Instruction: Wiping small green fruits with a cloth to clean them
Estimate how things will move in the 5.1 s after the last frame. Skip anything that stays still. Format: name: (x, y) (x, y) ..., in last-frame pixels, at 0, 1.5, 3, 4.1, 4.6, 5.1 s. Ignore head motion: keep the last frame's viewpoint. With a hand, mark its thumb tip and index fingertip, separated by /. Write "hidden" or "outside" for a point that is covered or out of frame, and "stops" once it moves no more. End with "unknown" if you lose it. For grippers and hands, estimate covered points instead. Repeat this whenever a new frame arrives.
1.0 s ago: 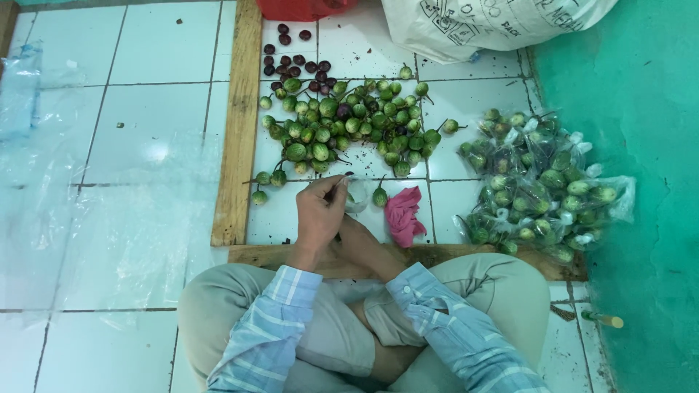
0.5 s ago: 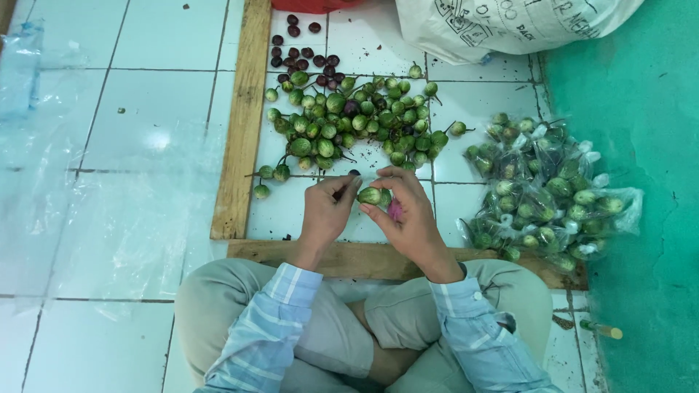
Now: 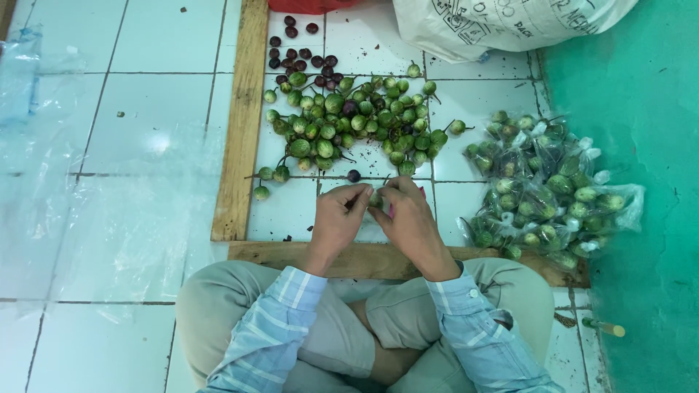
small clear plastic bag: (366, 205) (375, 199) (390, 212) (379, 212) (367, 256) (367, 202)
handful of small green fruits: (376, 200) hidden (386, 226) (378, 217) (367, 260) hidden
left hand: (369, 186)/(374, 187) (362, 196)/(368, 188) (388, 221)/(396, 224) (368, 215)/(369, 214) (381, 231)/(392, 230) (366, 195)/(372, 187)
right hand: (372, 208)/(377, 195) (377, 206)/(370, 187) (404, 170)/(392, 181) (394, 206)/(386, 217) (378, 227)/(381, 235) (376, 197)/(372, 193)

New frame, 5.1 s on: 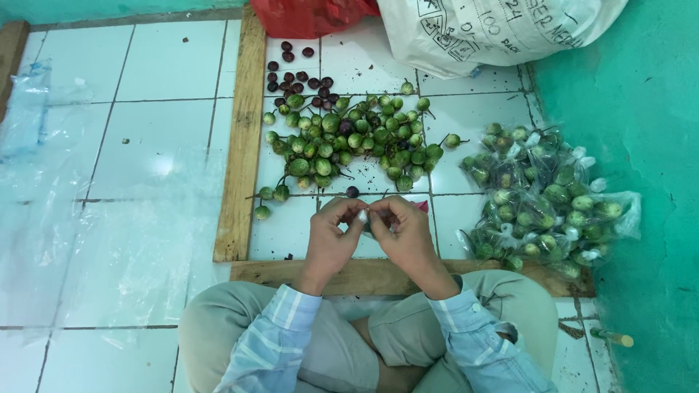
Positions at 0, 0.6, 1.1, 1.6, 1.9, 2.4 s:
small clear plastic bag: (364, 221) (367, 218) (371, 216) (366, 232) (367, 224) (371, 238)
left hand: (362, 213)/(368, 205) (362, 212)/(364, 203) (367, 210)/(372, 206) (367, 214)/(369, 216) (365, 208)/(370, 214) (376, 219)/(382, 207)
right hand: (372, 215)/(368, 211) (368, 223)/(369, 188) (375, 214)/(377, 195) (371, 216)/(370, 217) (373, 215)/(374, 214) (382, 208)/(383, 212)

